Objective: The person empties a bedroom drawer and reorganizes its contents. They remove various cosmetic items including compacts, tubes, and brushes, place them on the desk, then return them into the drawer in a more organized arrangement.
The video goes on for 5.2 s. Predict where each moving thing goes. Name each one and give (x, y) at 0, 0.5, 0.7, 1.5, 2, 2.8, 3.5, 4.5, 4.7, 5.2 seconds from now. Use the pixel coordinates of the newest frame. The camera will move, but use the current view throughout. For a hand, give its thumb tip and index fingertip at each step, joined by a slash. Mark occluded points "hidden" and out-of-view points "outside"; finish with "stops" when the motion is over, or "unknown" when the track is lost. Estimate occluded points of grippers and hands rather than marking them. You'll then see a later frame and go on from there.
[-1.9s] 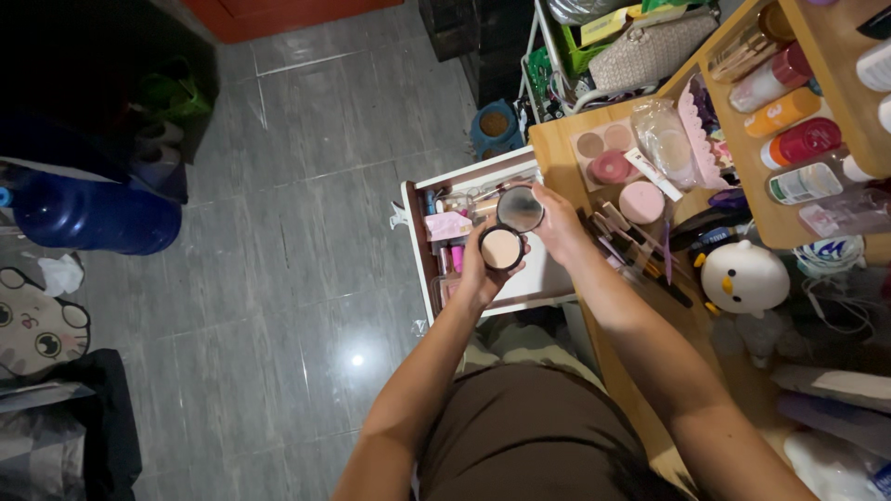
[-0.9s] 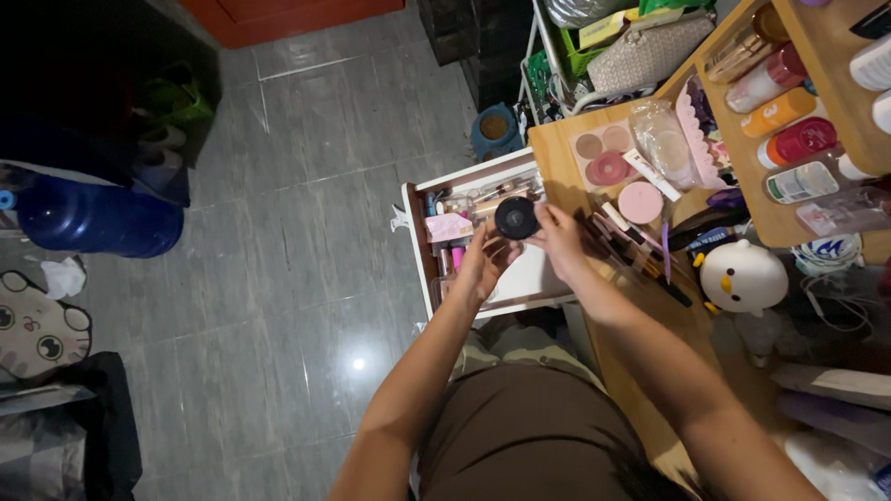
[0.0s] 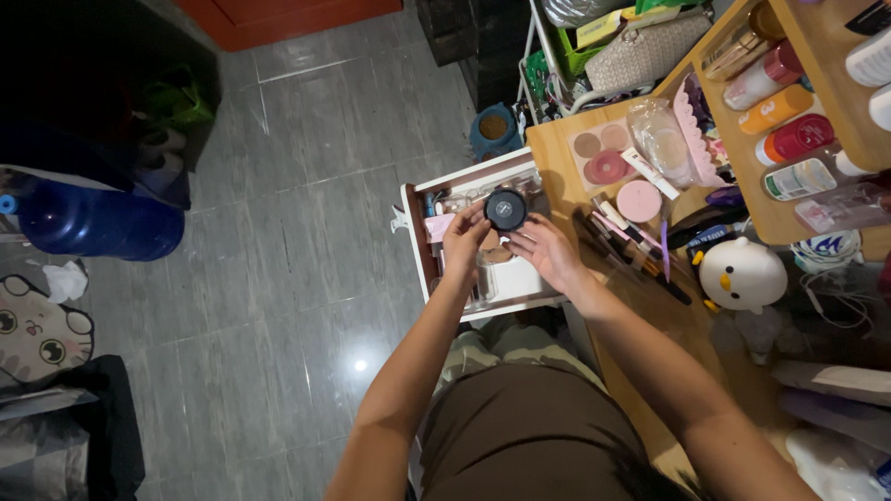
round black powder compact: (505, 210) (509, 210) (506, 210) (507, 219) (557, 184) (610, 160) (629, 187) (638, 198) stops
square pink blush compact: hidden hidden hidden hidden hidden (459, 292) (456, 290) (513, 258) (513, 259) (547, 212)
left hand: (486, 224)/(482, 204) (491, 226)/(486, 206) (490, 221)/(486, 204) (489, 221)/(497, 206) (504, 226)/(514, 214) (458, 273)/(438, 257) (444, 295)/(440, 271) (480, 245)/(479, 244) (481, 246)/(485, 244) (488, 239)/(492, 236)
right hand: (530, 224)/(522, 216) (532, 220)/(527, 214) (530, 219)/(525, 210) (508, 236)/(510, 204) (535, 197)/(558, 169) (591, 178)/(623, 136) (607, 207)/(629, 164) (513, 272)/(501, 241) (513, 280)/(503, 243) (561, 203)/(542, 203)

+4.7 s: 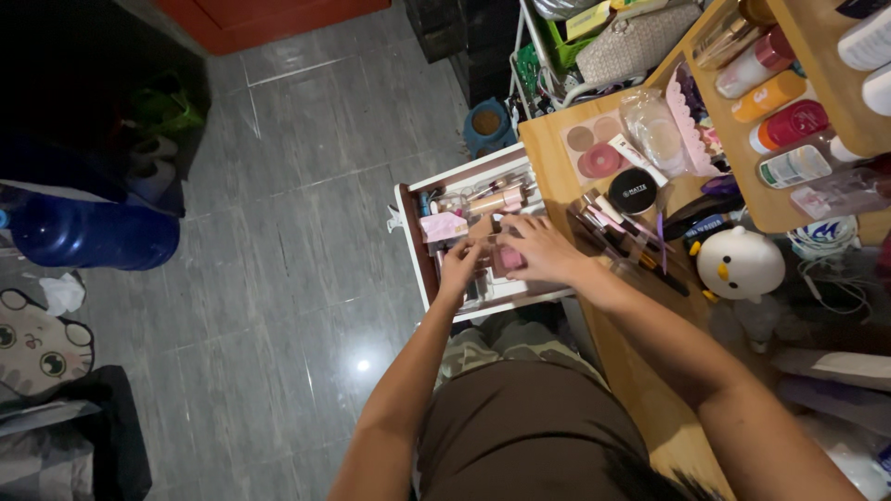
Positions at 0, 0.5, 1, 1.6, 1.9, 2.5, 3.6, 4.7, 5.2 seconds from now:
square pink blush compact: (510, 257) (542, 209) (516, 223) (505, 229) (519, 231) (526, 225) (590, 158) (608, 153) (608, 153)
blush case with blue patterned lid: hidden (509, 258) (514, 271) (514, 274) (512, 281) (506, 281) (503, 273) (535, 230) (527, 223)
clear plastic container: (498, 269) (509, 264) (512, 277) (511, 281) (507, 288) (504, 288) (505, 277) (534, 237) (507, 248)
left hand: (478, 246)/(482, 244) (485, 238)/(488, 235) (506, 235)/(513, 239) (510, 232)/(506, 221) (502, 243)/(511, 244) (500, 245)/(515, 245) (488, 236)/(500, 235) (519, 201)/(522, 208) (488, 209)/(502, 217)
right hand: (511, 279)/(499, 242) (556, 200)/(537, 201) (525, 226)/(515, 208) (518, 232)/(502, 228) (534, 215)/(520, 218) (558, 201)/(546, 197) (580, 163)/(586, 140) (542, 244)/(540, 210) (528, 250)/(523, 203)

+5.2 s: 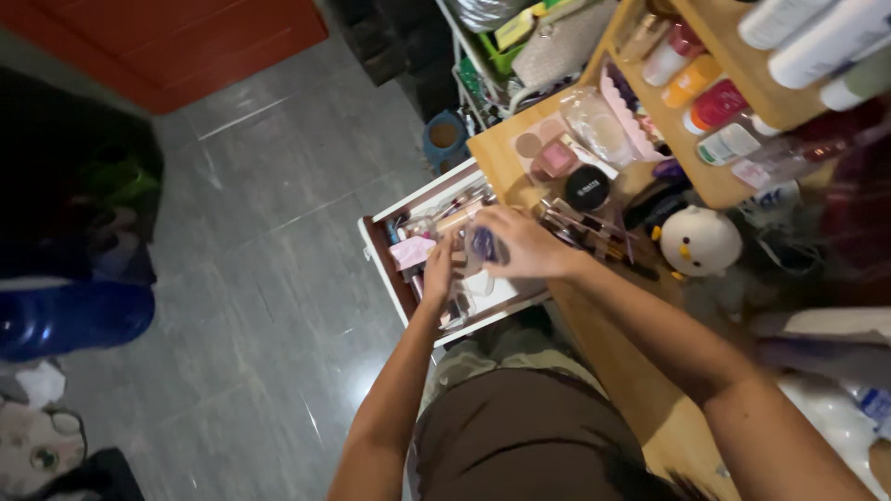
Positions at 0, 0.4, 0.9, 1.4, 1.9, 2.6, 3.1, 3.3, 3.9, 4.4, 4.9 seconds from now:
blush case with blue patterned lid: (484, 245) (462, 261) (461, 274) (471, 261) (482, 257) (545, 247) (597, 182) stops
clear plastic container: (473, 269) (461, 312) (461, 316) (457, 319) (466, 313) (513, 290) (525, 269) (521, 267) (562, 276) (728, 343) (716, 330)
left hand: (448, 234)/(464, 239) (442, 262)/(463, 262) (454, 280)/(465, 283) (444, 280)/(459, 279) (465, 275)/(476, 270) (534, 254)/(538, 254) (521, 222)/(527, 232) (506, 221)/(517, 239) (549, 223)/(551, 237) (592, 257)/(591, 251) (485, 248)/(486, 244)
right hand: (489, 271)/(477, 226) (472, 284)/(457, 237) (474, 301)/(440, 256) (491, 274)/(463, 229) (496, 284)/(465, 240) (545, 269)/(536, 226) (581, 202)/(610, 163) (578, 193)/(610, 159) (552, 303)/(581, 237) (693, 334)/(775, 330) (685, 331)/(758, 331)

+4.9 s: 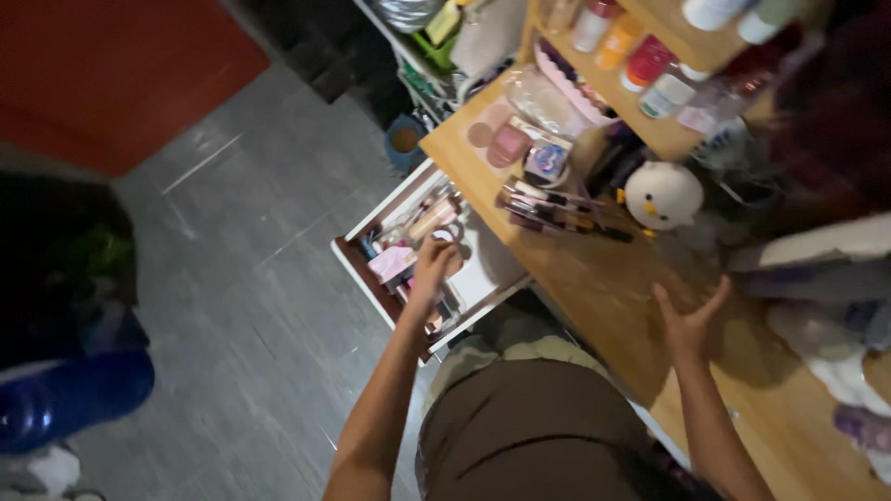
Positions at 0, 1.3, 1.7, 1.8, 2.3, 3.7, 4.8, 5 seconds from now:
pink sachet: (391, 263) (386, 266) (383, 266) (381, 267) (389, 260) (468, 271) (588, 186) (601, 163)
left hand: (452, 249)/(452, 244) (385, 262)/(397, 263) (373, 262)/(394, 262) (372, 262)/(396, 261) (373, 265)/(388, 260) (460, 288)/(462, 281) (461, 269)/(464, 268) (452, 279)/(453, 275)
right hand: (657, 290)/(726, 275) (609, 280)/(624, 255) (566, 272)/(569, 250) (559, 270)/(558, 250) (540, 266)/(535, 251) (455, 265)/(458, 258) (593, 187)/(604, 187) (601, 153)/(616, 163)

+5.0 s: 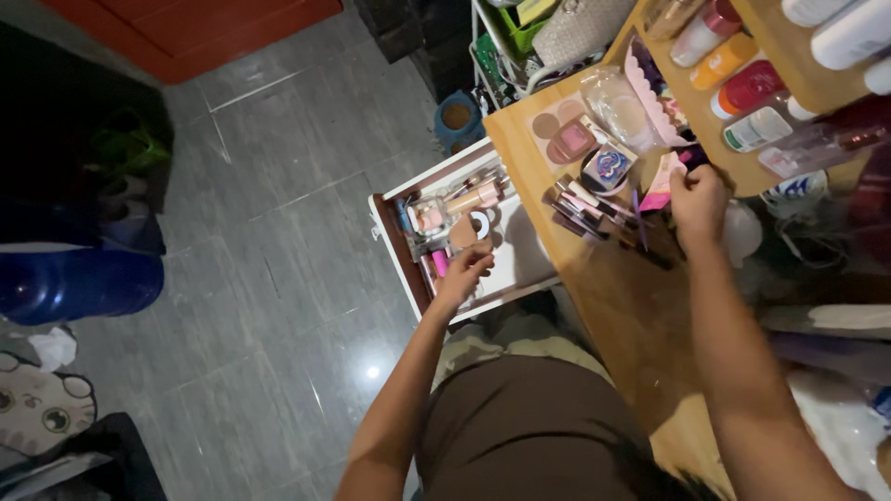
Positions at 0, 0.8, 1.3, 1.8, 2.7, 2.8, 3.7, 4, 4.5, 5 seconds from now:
pink sachet: (664, 182) (644, 188) stops
tan teardrop makeup puff: (464, 232) (461, 232) (466, 236) (464, 256) (473, 252) (474, 251) (473, 248) (473, 245) (475, 240) (480, 251)
white ring-shaped scrap: (482, 224) (482, 224) (482, 224) (470, 238) (462, 231) (463, 231) (472, 232) (470, 228) hidden hidden
left hand: (489, 258)/(491, 256) (466, 246)/(466, 241) (466, 247)/(466, 240) (465, 274)/(464, 260) (478, 284)/(465, 251) (478, 283)/(466, 254) (480, 274)/(468, 247) (475, 275)/(470, 248) (470, 272)/(466, 233) (478, 278)/(467, 237)
right hand: (674, 170)/(687, 184) (636, 191)/(632, 197) (516, 232)/(506, 228) (486, 247)/(474, 241) (494, 250)/(473, 230) (495, 250)/(478, 237) (477, 235)/(474, 221) (479, 231)/(475, 226) (539, 313)/(537, 309) (545, 337)/(534, 316)

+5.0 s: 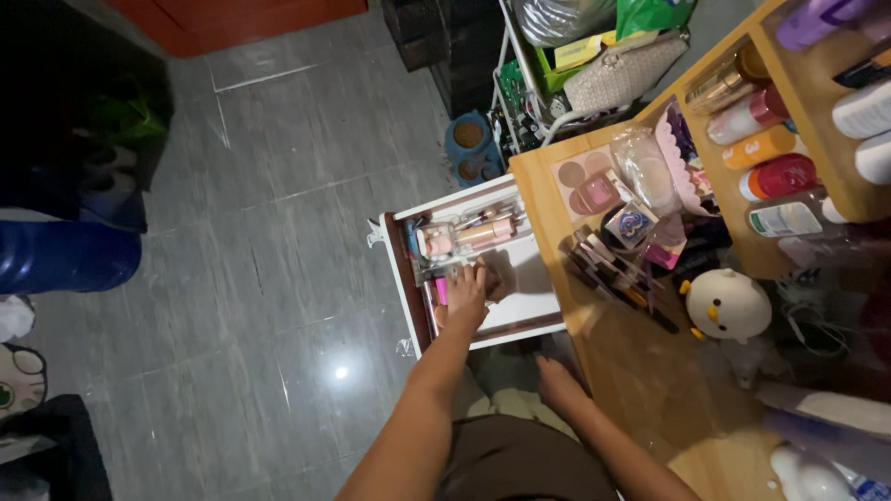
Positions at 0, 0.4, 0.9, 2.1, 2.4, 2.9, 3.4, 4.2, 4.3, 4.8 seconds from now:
tan teardrop makeup puff: (489, 280) (488, 283) (487, 302) (492, 292) (510, 276) (515, 277) (533, 277) (565, 268) (577, 265) (636, 267)
round brown makeup puffs: (497, 289) (497, 290) (488, 311) (490, 303) (481, 296) (479, 302) (501, 296) (554, 294) (567, 293) (614, 297)
left hand: (485, 309)/(479, 266) (493, 312)/(478, 266) (492, 322)/(482, 270) (502, 314)/(492, 273) (492, 312)/(475, 285) (486, 322)/(469, 292) (511, 319)/(501, 283) (562, 317)/(557, 262) (573, 317)/(569, 259) (616, 322)/(635, 275)
right hand: (545, 377)/(536, 354) (525, 383)/(515, 360) (498, 299)/(490, 279) (499, 297)/(498, 266) (516, 264)/(508, 254) (533, 263)/(514, 259) (553, 262)/(535, 251) (572, 289)/(574, 249) (588, 287)/(599, 245) (636, 337)/(641, 320)

